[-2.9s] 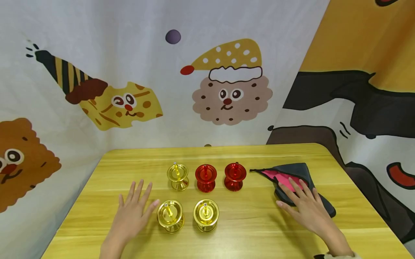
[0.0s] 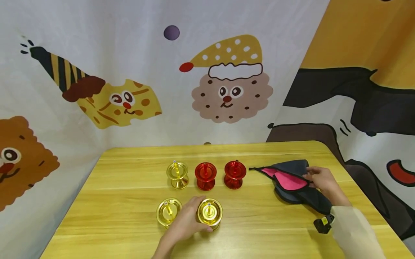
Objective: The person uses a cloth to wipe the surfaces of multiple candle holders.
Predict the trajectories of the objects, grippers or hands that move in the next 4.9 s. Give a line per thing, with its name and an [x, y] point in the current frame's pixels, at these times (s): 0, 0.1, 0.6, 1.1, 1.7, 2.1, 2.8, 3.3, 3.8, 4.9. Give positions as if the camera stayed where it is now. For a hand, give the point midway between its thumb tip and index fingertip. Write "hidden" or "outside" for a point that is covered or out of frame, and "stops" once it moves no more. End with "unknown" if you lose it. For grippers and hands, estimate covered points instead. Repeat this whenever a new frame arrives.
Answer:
gold candle holder: [210, 214] [210, 214] [215, 208] [230, 194] [237, 203] stops
dark gray and pink cloth: [295, 183] [295, 183] [296, 182] [276, 186] [261, 199] [260, 197] [260, 196] [259, 196] [257, 196] [254, 197]
left hand: [210, 213] [210, 213] [218, 206] [233, 193] [242, 202] stops
right hand: [308, 173] [307, 171] [305, 162] [286, 173] [255, 194] [249, 200] [246, 203] [244, 201] [244, 199] [250, 196]

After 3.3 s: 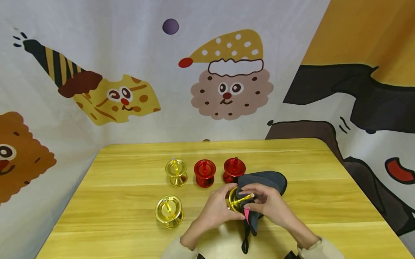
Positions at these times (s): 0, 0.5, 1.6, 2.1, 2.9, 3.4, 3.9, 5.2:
gold candle holder: [235, 201] [234, 201] [234, 202] [235, 203] [233, 203] [233, 199] [237, 206] [235, 187]
dark gray and pink cloth: [259, 194] [257, 194] [254, 195] [254, 195] [256, 196] [253, 196] [256, 197] [251, 204]
left hand: [243, 201] [244, 200] [242, 200] [243, 201] [238, 201] [238, 198] [242, 204] [239, 187]
right hand: [243, 199] [244, 196] [250, 194] [244, 199] [261, 188] [248, 200] [248, 202] [248, 187]

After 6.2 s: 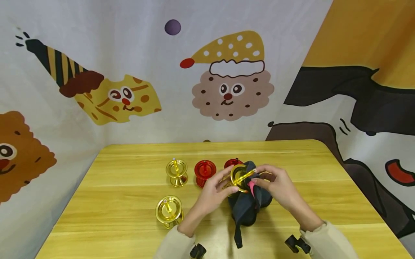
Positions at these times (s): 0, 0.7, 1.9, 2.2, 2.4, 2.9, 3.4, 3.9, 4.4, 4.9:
left hand: [238, 178] [238, 181] [237, 183] [238, 188] [235, 185] [232, 176] [236, 183] [237, 186] [240, 188] [237, 185]
right hand: [253, 179] [246, 184] [248, 178] [249, 178] [253, 175] [252, 184] [250, 185] [247, 186] [247, 186] [250, 185]

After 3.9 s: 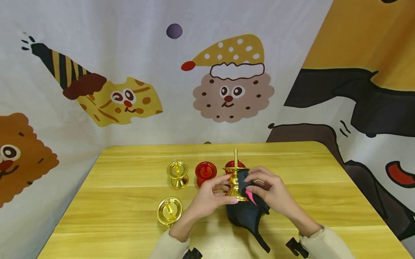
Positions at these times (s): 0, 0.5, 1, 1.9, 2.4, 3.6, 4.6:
gold candle holder: [235, 182] [234, 180] [237, 182] [235, 182] [236, 181] [233, 192] [209, 207]
dark gray and pink cloth: [248, 206] [245, 204] [247, 206] [245, 206] [246, 206] [250, 210] [267, 193]
left hand: [237, 187] [241, 188] [237, 186] [237, 186] [237, 187] [233, 185] [208, 207]
right hand: [247, 187] [247, 187] [251, 186] [247, 187] [248, 187] [253, 194] [289, 177]

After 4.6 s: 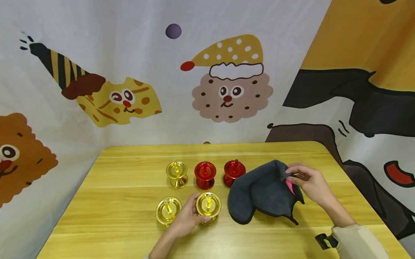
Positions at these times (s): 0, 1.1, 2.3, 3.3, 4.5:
gold candle holder: [169, 213] [169, 213] [168, 196] [236, 190] [235, 193]
dark gray and pink cloth: [267, 193] [264, 194] [265, 194] [255, 210] [254, 212]
left hand: [207, 207] [165, 194] [168, 191] [241, 186] [245, 193]
right hand: [288, 177] [287, 182] [287, 179] [256, 183] [245, 192]

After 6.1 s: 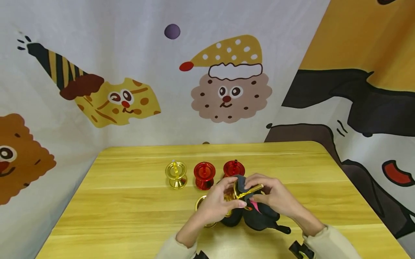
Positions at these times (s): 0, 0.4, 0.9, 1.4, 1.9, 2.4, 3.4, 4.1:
gold candle holder: [237, 196] [234, 192] [234, 191] [239, 201] [239, 203] [239, 195] [238, 198] [237, 188]
dark gray and pink cloth: [255, 211] [259, 197] [249, 206] [253, 210] stops
right hand: [248, 195] [266, 178] [250, 195] [252, 197] [251, 196] [253, 190] [252, 194] [256, 187]

